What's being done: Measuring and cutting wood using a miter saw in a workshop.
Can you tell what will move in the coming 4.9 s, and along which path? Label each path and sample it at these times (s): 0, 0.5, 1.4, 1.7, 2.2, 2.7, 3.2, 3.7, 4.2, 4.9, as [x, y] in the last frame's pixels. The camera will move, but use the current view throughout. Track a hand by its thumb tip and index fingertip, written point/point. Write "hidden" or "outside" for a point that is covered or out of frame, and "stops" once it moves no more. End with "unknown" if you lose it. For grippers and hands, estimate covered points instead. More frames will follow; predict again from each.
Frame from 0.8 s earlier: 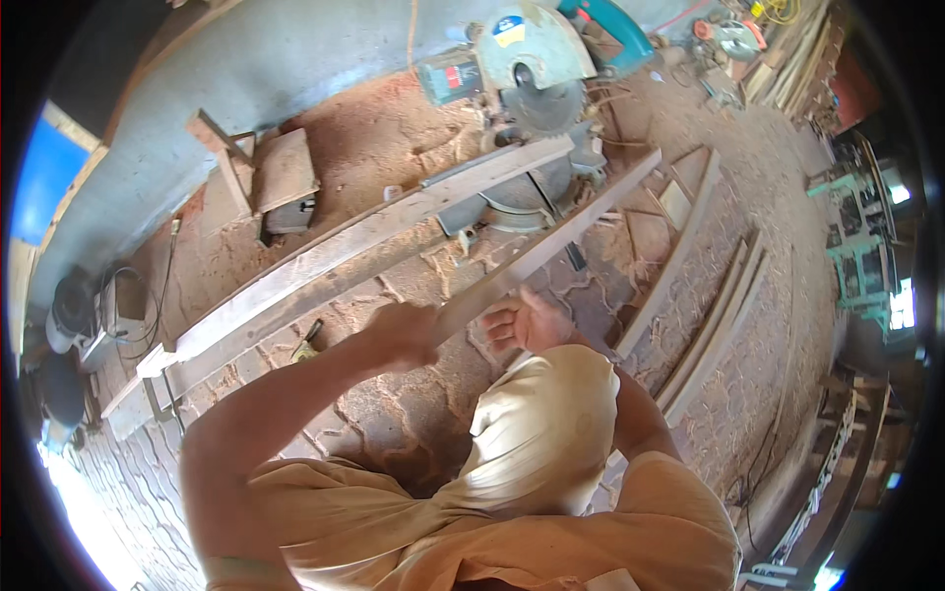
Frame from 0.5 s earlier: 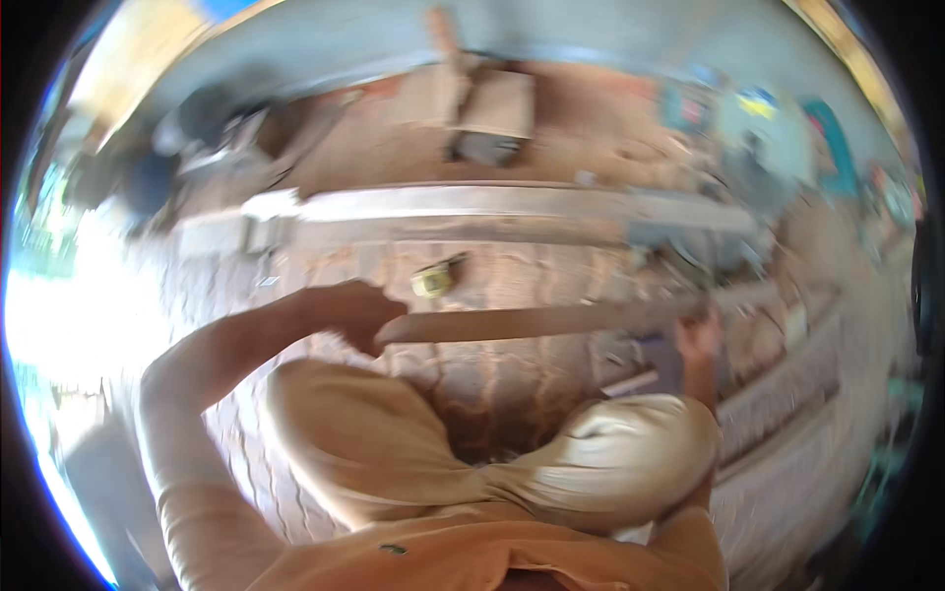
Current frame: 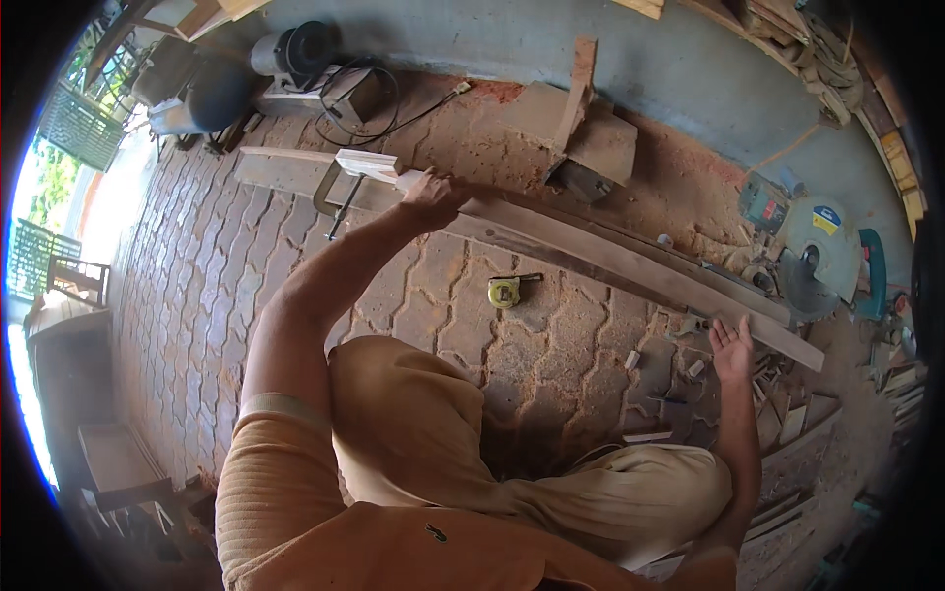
long wooden strip: [620, 262] [616, 248] [600, 238] [617, 243] [647, 256] [649, 259] [647, 257] [644, 255] stops
miter saw with teal handle: [817, 254] [817, 254] [817, 254] [817, 254] [817, 254] [817, 263] [810, 269] [809, 275] [807, 287] [802, 300]
left hand: [450, 202]/[464, 197] [424, 203]/[430, 191] [550, 242]/[552, 223] [544, 240]/[540, 220] [731, 313]/[738, 271] [729, 306]/[725, 283] stops
right hand: [746, 317]/[731, 314] [701, 275]/[682, 284] [698, 290]/[709, 264] [694, 282]/[699, 260] [865, 212]/[880, 211] [865, 225]/[853, 247] [871, 235]/[859, 253] [874, 253]/[861, 269] [873, 276]/[861, 285] [866, 299]/[854, 303]

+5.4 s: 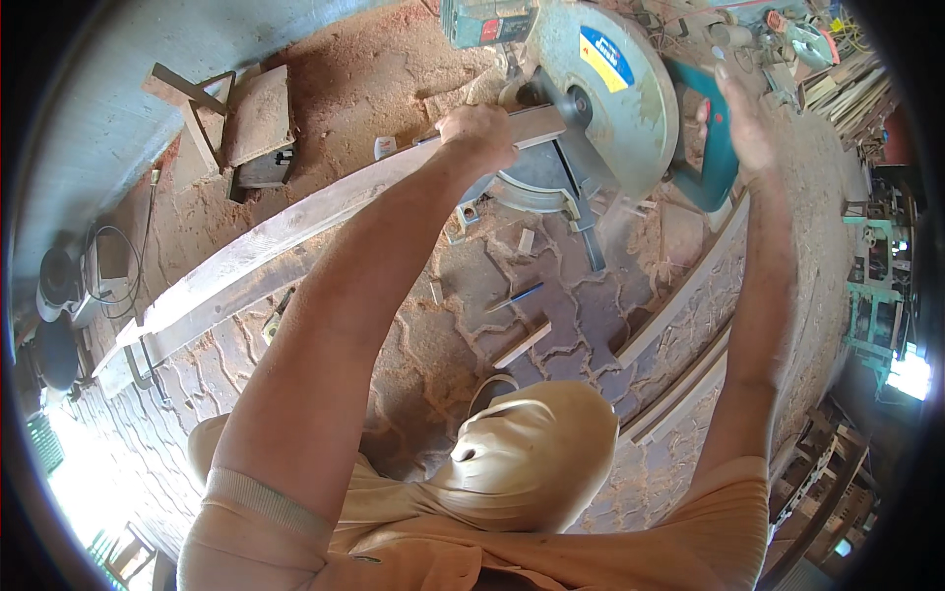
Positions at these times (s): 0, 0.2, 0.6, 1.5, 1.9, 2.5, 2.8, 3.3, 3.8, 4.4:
long wooden strip: [356, 189] [347, 194] [338, 193] [294, 218] [323, 203] [331, 210] [334, 208] [335, 229] [309, 353] [246, 415]
long wooden strip: [350, 205] [350, 205] [350, 205] [315, 221] [325, 216] [345, 221] [343, 224] [334, 252] [253, 429] [227, 483]
miter saw with teal handle: [608, 100] [603, 112] [594, 40] [584, 3] stops
left hand: [506, 150]/[489, 129] [500, 153]/[484, 124] [327, 222]/[318, 166] [168, 302]/[163, 309] [159, 304]/[168, 300] [209, 357]/[212, 353] [190, 342]/[183, 337] [226, 354]/[239, 346] [254, 425]/[265, 413] [198, 456]/[213, 416]
right hand: [722, 71]/[702, 80] [722, 97]/[696, 103] outside/[704, 2] [304, 245]/[286, 189] [313, 241]/[290, 194] [356, 232]/[340, 191] [361, 231]/[342, 187] [351, 263]/[342, 221] [345, 398]/[339, 367] [270, 440]/[278, 399]

